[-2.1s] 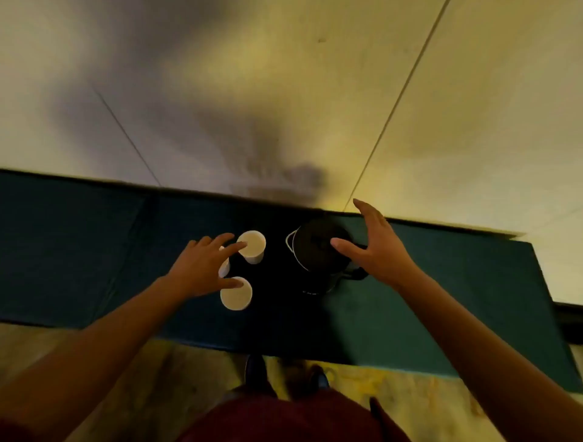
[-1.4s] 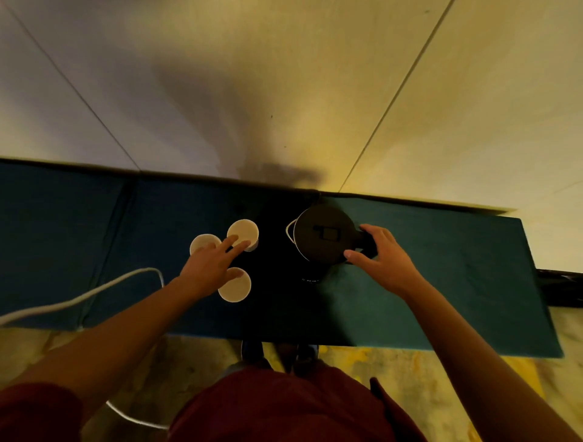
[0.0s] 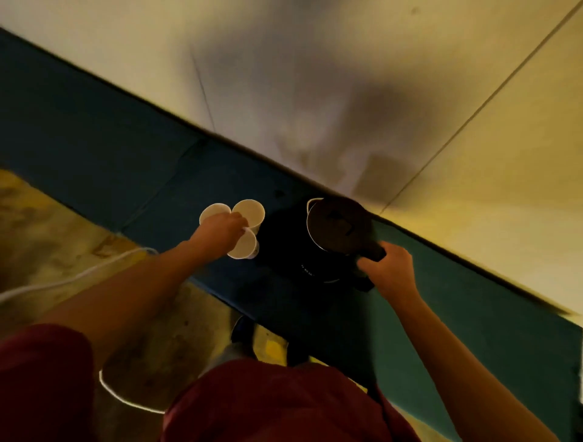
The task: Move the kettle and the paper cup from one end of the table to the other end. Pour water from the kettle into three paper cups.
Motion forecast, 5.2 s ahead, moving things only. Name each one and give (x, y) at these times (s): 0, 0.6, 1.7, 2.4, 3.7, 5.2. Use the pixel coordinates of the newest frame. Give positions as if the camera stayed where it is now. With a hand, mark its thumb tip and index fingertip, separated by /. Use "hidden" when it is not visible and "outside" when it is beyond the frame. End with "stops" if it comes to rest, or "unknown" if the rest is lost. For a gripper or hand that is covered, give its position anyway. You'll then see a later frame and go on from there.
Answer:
black electric kettle: (337, 237) (272, 272) outside outside outside outside
white paper cup: (215, 217) (115, 325) outside outside outside hidden
white paper cup: (249, 215) (159, 297) outside outside outside outside
white paper cup: (243, 244) (179, 333) outside outside outside outside
left hand: (237, 232)/(243, 222) (166, 312)/(161, 299) outside outside outside outside
right hand: (360, 261)/(379, 265) (314, 279)/(327, 272) outside outside outside outside

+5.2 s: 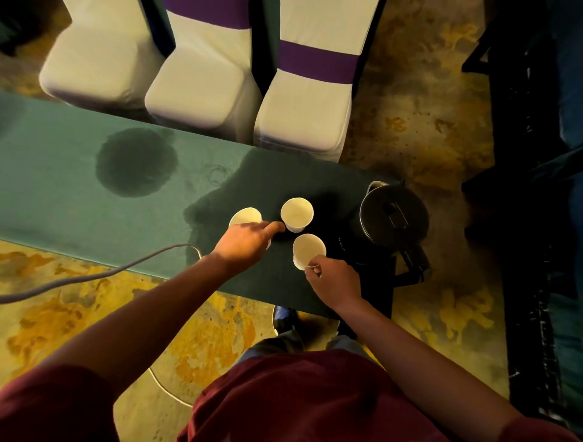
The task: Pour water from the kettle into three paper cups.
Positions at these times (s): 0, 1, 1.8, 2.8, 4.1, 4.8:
black electric kettle: (387, 226) (387, 226) (387, 228) (375, 307) (369, 315) (370, 315)
white paper cup: (247, 223) (253, 240) stops
white paper cup: (309, 252) (311, 256) (306, 258) (309, 264) (315, 263) (315, 264)
left hand: (266, 241)/(280, 225) (282, 253)/(279, 249) (297, 260)/(295, 241) (298, 268)/(298, 253) (307, 265)/(307, 255) (305, 265)/(307, 258)
right hand: (311, 265)/(313, 269) (401, 243)/(424, 217) (417, 249)/(396, 270) (415, 309)/(423, 342) (393, 301)/(410, 336) (391, 299)/(407, 333)

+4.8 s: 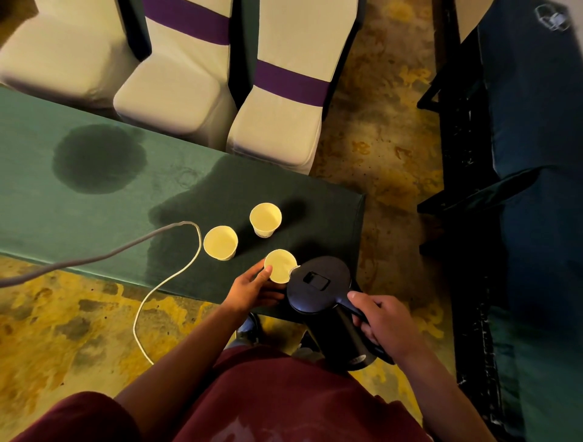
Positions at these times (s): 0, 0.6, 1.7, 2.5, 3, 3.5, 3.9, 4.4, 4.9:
black electric kettle: (330, 308) (328, 308) (332, 300) (349, 231) (324, 211) (319, 214) (314, 211) (310, 207) (307, 206)
left hand: (271, 266)/(273, 261) (272, 266)/(273, 261) (273, 266)/(270, 262) (257, 209)/(258, 199) (257, 202)/(257, 201) (255, 199)/(253, 209) (253, 199)/(254, 202) stops
right hand: (349, 293)/(362, 326) (346, 295)/(356, 327) (363, 296)/(370, 324) (385, 222)/(390, 245) (353, 200)/(357, 226) (341, 201)/(350, 224) (329, 194)/(338, 218) (322, 190)/(336, 210) (317, 187)/(329, 209)

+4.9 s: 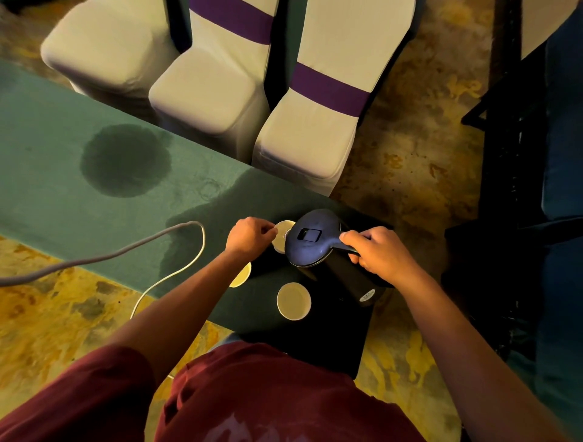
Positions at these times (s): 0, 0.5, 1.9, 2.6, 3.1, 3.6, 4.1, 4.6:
black electric kettle: (329, 252) (329, 253) (338, 251) (368, 290) (341, 351) (281, 418) (216, 386) (204, 365)
white paper cup: (240, 274) (240, 274) (240, 274) (240, 274) (233, 276) (228, 280) (226, 280) (223, 281)
left hand: (274, 228)/(274, 227) (273, 228)/(274, 228) (263, 221)/(262, 238) (234, 249)/(230, 240) (228, 259)/(232, 252) (216, 268)/(224, 264) (216, 269)/(223, 272) (219, 265)/(229, 266)
right hand: (343, 233)/(353, 262) (345, 234)/(356, 262) (366, 238)/(370, 265) (422, 274)/(421, 315) (399, 376)/(377, 402) outside (247, 403)/(233, 440) (233, 366)/(214, 402)

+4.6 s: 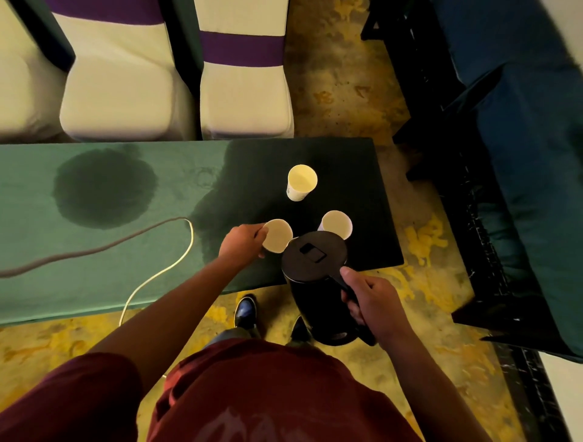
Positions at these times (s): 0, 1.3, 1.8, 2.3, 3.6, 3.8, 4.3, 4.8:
black electric kettle: (321, 284) (317, 281) (318, 279) (319, 280) (414, 271) (427, 245) (412, 187) (387, 148)
left hand: (265, 226)/(270, 226) (273, 223)/(274, 227) (273, 222)/(274, 227) (272, 223)/(274, 226) (273, 231)/(271, 230) (268, 225)/(268, 225) (262, 219)/(266, 224) (254, 230)/(260, 233)
right hand: (344, 270)/(345, 303) (335, 258)/(337, 293) (336, 255)/(338, 290) (338, 258)/(340, 292) (462, 271)/(450, 297) (475, 247)/(463, 273) (456, 184)/(441, 207) (414, 156)/(407, 170)

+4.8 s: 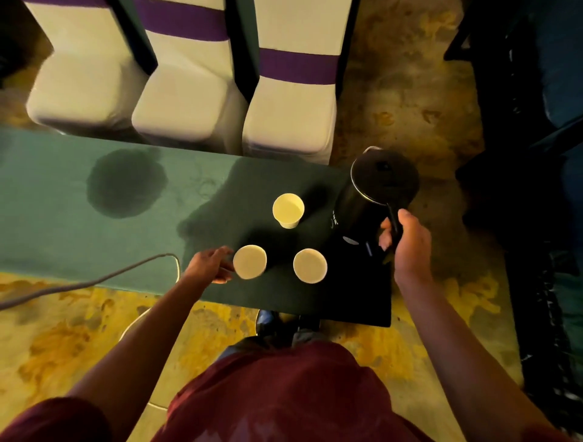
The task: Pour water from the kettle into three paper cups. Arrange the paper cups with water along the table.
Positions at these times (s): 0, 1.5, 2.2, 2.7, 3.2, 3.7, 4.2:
black electric kettle: (375, 196) (379, 209) stops
white paper cup: (250, 262) (250, 262) (248, 261) (248, 254) (235, 232) (228, 197) (216, 174)
left hand: (225, 251)/(233, 254) (212, 265)/(219, 260) (227, 275)/(239, 257) (229, 251)/(241, 261) (242, 227)/(249, 230) (230, 196)/(236, 194) (217, 174)/(216, 174)
right hand: (399, 213)/(384, 228) (265, 244)/(271, 223) (260, 253)/(260, 245) (260, 244)/(259, 235) (247, 219)/(242, 203) (243, 181)/(231, 179) (231, 162)/(223, 161)

